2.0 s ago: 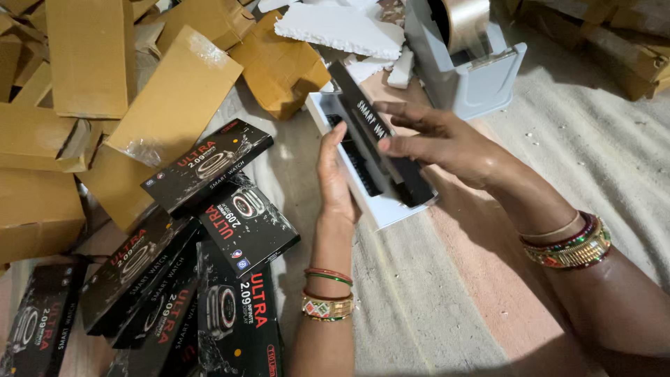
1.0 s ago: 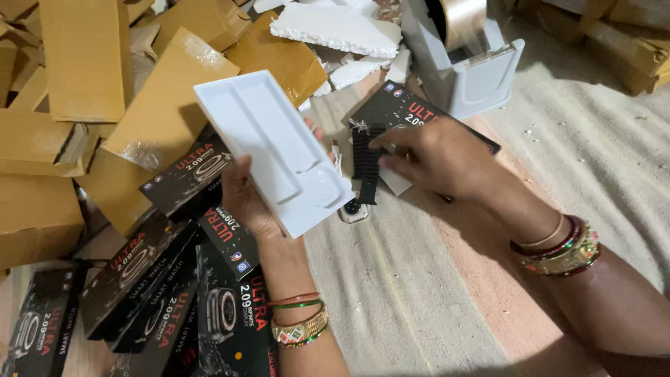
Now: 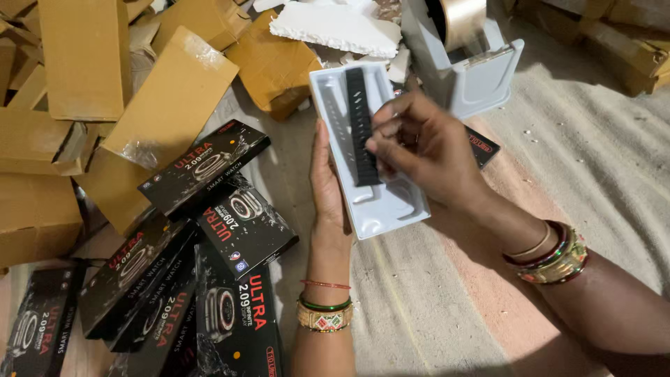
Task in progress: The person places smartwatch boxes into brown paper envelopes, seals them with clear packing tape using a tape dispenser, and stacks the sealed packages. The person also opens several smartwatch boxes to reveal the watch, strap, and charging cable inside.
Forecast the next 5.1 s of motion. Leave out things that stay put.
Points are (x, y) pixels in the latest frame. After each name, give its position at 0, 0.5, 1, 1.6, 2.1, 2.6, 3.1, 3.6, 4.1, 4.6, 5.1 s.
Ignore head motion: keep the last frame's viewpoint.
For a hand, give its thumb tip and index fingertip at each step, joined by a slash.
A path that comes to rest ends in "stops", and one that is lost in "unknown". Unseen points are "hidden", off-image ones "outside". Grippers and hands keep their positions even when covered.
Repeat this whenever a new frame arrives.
white smartwatch box tray: (368, 152) (292, 145) (280, 148) (364, 155) (345, 148) (278, 150) (272, 150) (277, 148) stops
black perforated watch strap: (361, 126) (281, 153) (268, 157) (349, 159) (347, 182) hidden hidden hidden hidden hidden hidden
black watch strap with buckle: (361, 148) (361, 148) (356, 138) (351, 125) (333, 143) (262, 155) (256, 158) (261, 155) stops
smartwatch body: (357, 209) (357, 209) (357, 209) hidden hidden (354, 205) (372, 187) (398, 107) (453, 124) (453, 114) (393, 112)
left hand: (318, 126)/(362, 119) (233, 148)/(282, 107) (219, 148)/(266, 103) (313, 124)/(343, 111) (298, 121)/(334, 116) (213, 143)/(275, 100) (207, 153)/(254, 102) (217, 147)/(268, 103) (216, 149)/(266, 103) (218, 145)/(269, 103) (219, 140)/(265, 101)
right hand: (373, 144)/(374, 125) (394, 127)/(392, 118) (359, 188)/(357, 159) (365, 137)/(372, 131) (363, 159)/(352, 147) (360, 220)/(347, 191) (371, 203)/(354, 171) (439, 60)/(378, 93) (480, 51)/(444, 96) (468, 46)/(413, 74) (408, 99)/(390, 116)

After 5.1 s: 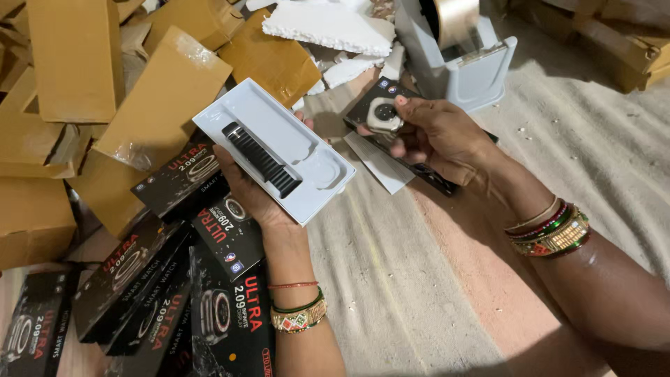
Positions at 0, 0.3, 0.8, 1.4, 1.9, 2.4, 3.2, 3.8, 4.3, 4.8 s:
white smartwatch box tray: (273, 150) (280, 153) (292, 151) (306, 151) (302, 149) (257, 154) (313, 150) (314, 149) (301, 150) (314, 150)
black watch strap with buckle: (259, 158) (263, 159) (275, 154) (288, 152) (287, 152) (242, 164) (297, 153) (297, 153) (284, 156) (297, 153)
smartwatch body: (385, 114) (370, 121) (365, 147) (361, 160) (348, 182) (306, 165) (357, 182) (357, 180) (346, 176) (359, 177)
white charging cable: (338, 184) (338, 184) (338, 184) (338, 184) (338, 184) (338, 184) (352, 107) (331, 134) (317, 134) (332, 139)
white paper leaflet: (381, 164) (381, 164) (381, 164) (381, 164) (381, 164) (381, 164) (381, 164) (381, 164) (365, 155) (337, 110)
left hand: (212, 143)/(258, 104) (218, 150)/(272, 109) (232, 142)/(281, 105) (249, 134)/(298, 109) (245, 136)/(307, 108) (196, 160)/(241, 105) (257, 134)/(292, 113) (258, 142)/(311, 109) (240, 143)/(295, 104) (256, 138)/(283, 118)
right hand: (401, 101)/(383, 117) (396, 113)/(380, 111) (370, 159)/(362, 138) (361, 173)/(353, 150) (353, 179)/(351, 168) (370, 172)/(355, 162) (367, 137)/(360, 115) (372, 140)/(369, 131) (382, 159)/(382, 153) (382, 122)/(382, 115)

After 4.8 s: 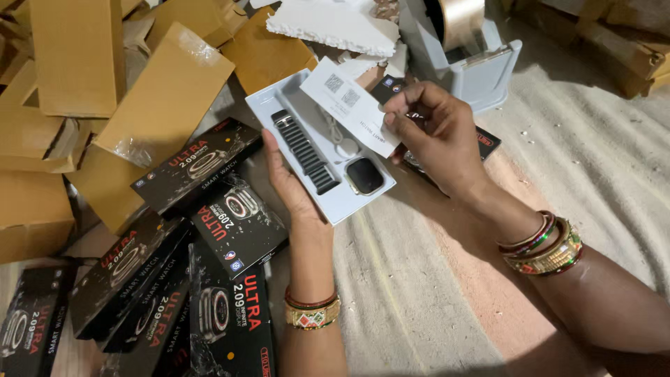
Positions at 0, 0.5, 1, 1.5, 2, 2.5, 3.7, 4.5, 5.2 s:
black smartwatch box lid: (419, 126) (419, 126) (410, 125) (354, 121) (337, 129) (334, 136) (377, 138) (443, 60) (446, 51)
white smartwatch box tray: (319, 147) (337, 137) (285, 146) (310, 143) (318, 159) (287, 109) hidden hidden hidden
black watch strap with buckle: (303, 150) (327, 144) (268, 153) (301, 147) hidden hidden hidden hidden hidden
smartwatch body: (364, 175) (351, 169) (337, 163) (363, 175) hidden hidden hidden hidden hidden
white paper leaflet: (351, 106) (342, 116) (286, 132) (326, 125) hidden hidden hidden hidden hidden
brown paper envelope: (164, 95) (164, 95) (164, 95) (164, 95) (164, 95) (164, 95) (164, 95) (319, 139) (358, 173)
left hand: (262, 133)/(289, 114) (290, 131)/(340, 95) (222, 147)/(270, 99) (261, 133)/(289, 110) (291, 126)/(323, 108) (292, 130)/(326, 111) (219, 93)/(241, 96) (269, 105)/(280, 110) (333, 128)/(304, 90)
right hand: (391, 120)/(391, 113) (344, 205)/(342, 159) (405, 178)/(416, 113) (363, 157)/(376, 108) (350, 179)/(360, 110) (342, 196)/(353, 123) (387, 127)/(385, 127) (458, 62)/(464, 42) (468, 58)/(466, 40)

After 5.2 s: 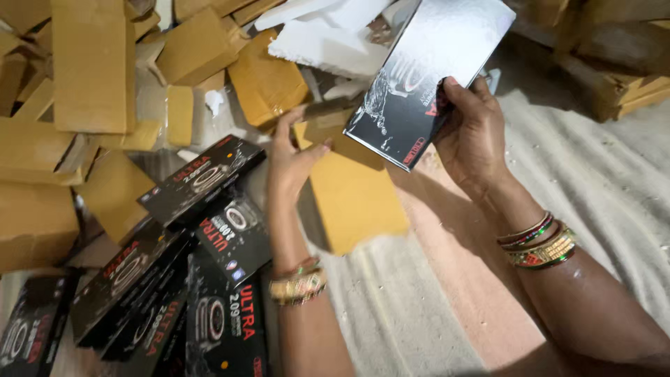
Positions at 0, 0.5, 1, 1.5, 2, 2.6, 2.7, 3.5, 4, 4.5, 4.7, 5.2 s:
black smartwatch box lid: (429, 75) (489, 35) (521, 24) (496, 34) (462, 57) (350, 125) (359, 129) hidden hidden hidden hidden hidden
brown paper envelope: (351, 183) (369, 182) (399, 187) (404, 184) (377, 184) (350, 170) (352, 172) (351, 175) (347, 180) (335, 183) (329, 185) (327, 189)
left hand: (328, 142)/(301, 106) (359, 118)/(323, 71) (379, 111)/(377, 96) (386, 118)/(366, 88) (363, 118)/(321, 73) (317, 114)/(306, 98) (324, 117)/(315, 102) (349, 131)/(324, 83) (335, 125)/(337, 114) (351, 144)/(325, 120) (351, 143)/(323, 119) (360, 142)/(331, 120)
right hand: (450, 81)/(448, 65) (517, 46)/(503, 32) (504, 45)/(535, 23) (488, 54)/(518, 25) (456, 79)/(493, 27) (407, 124)/(402, 73) (401, 127)/(391, 83) (388, 134)/(382, 130) (381, 140)/(381, 132) (422, 100)/(428, 90) (457, 81)/(490, 70) (476, 61)/(475, 69)

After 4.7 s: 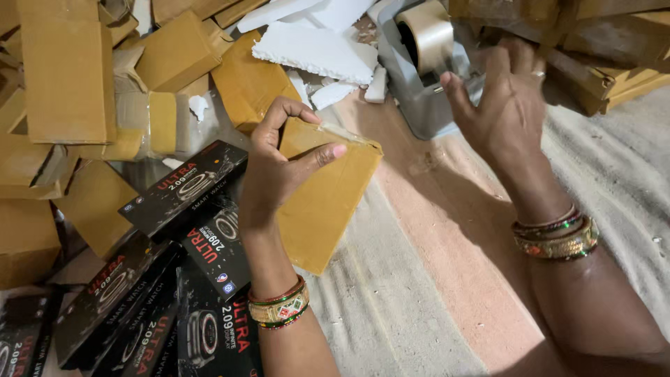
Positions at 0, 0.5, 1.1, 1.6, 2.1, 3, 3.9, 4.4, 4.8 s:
brown paper envelope: (322, 196) (320, 200) (321, 201) (322, 200) (323, 193) (353, 200) (334, 204) (322, 195) (317, 198)
strip of clear tape: hidden (464, 59) (454, 81) (456, 93) (447, 92) (389, 133) (353, 143) (354, 144) (352, 148)
left hand: (343, 148)/(313, 124) (352, 147)/(321, 124) (352, 143)/(324, 120) (350, 145)/(320, 121) (343, 137)/(323, 118) (370, 136)/(353, 129) (362, 151)/(347, 134) (351, 145)/(334, 132) (349, 152)/(332, 136)
right hand: (448, 81)/(480, 69) (466, 60)/(465, 69) (470, 77)/(467, 88) (462, 101)/(469, 105) (461, 91)/(460, 92) (390, 146)/(441, 90) (374, 151)/(365, 144) (461, 41)/(463, 7) (401, 100)/(398, 69)

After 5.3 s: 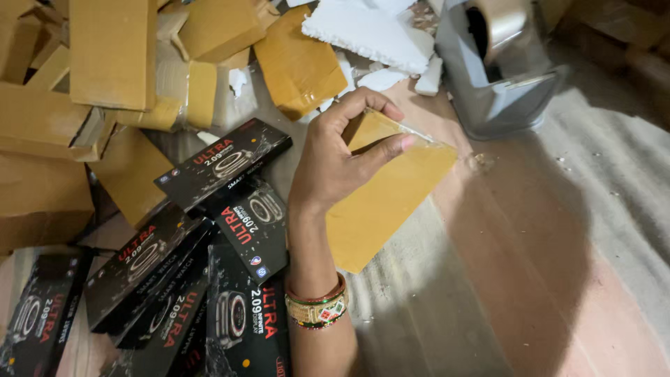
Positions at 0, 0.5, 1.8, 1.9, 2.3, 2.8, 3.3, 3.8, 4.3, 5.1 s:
brown paper envelope: (385, 191) (382, 193) (404, 188) (404, 188) (388, 188) (391, 118) (367, 136) (367, 140) (386, 147) hidden
left hand: (408, 141)/(391, 122) (406, 134)/(387, 118) (362, 116)/(337, 91) (360, 113)/(345, 99) (369, 167)/(345, 172) (385, 180)/(374, 139) (339, 160)/(319, 133) (322, 118)/(288, 112) (335, 106)/(326, 100) (314, 87)/(313, 77)
right hand: (480, 74)/(477, 32) (501, 71)/(496, 23) (386, 183)/(388, 131) (345, 246)/(330, 224) (383, 169)/(404, 113) (494, 78)/(470, 53) (360, 186)/(344, 151) (410, 117)/(419, 89) (417, 126)/(433, 87) (602, 48)/outside

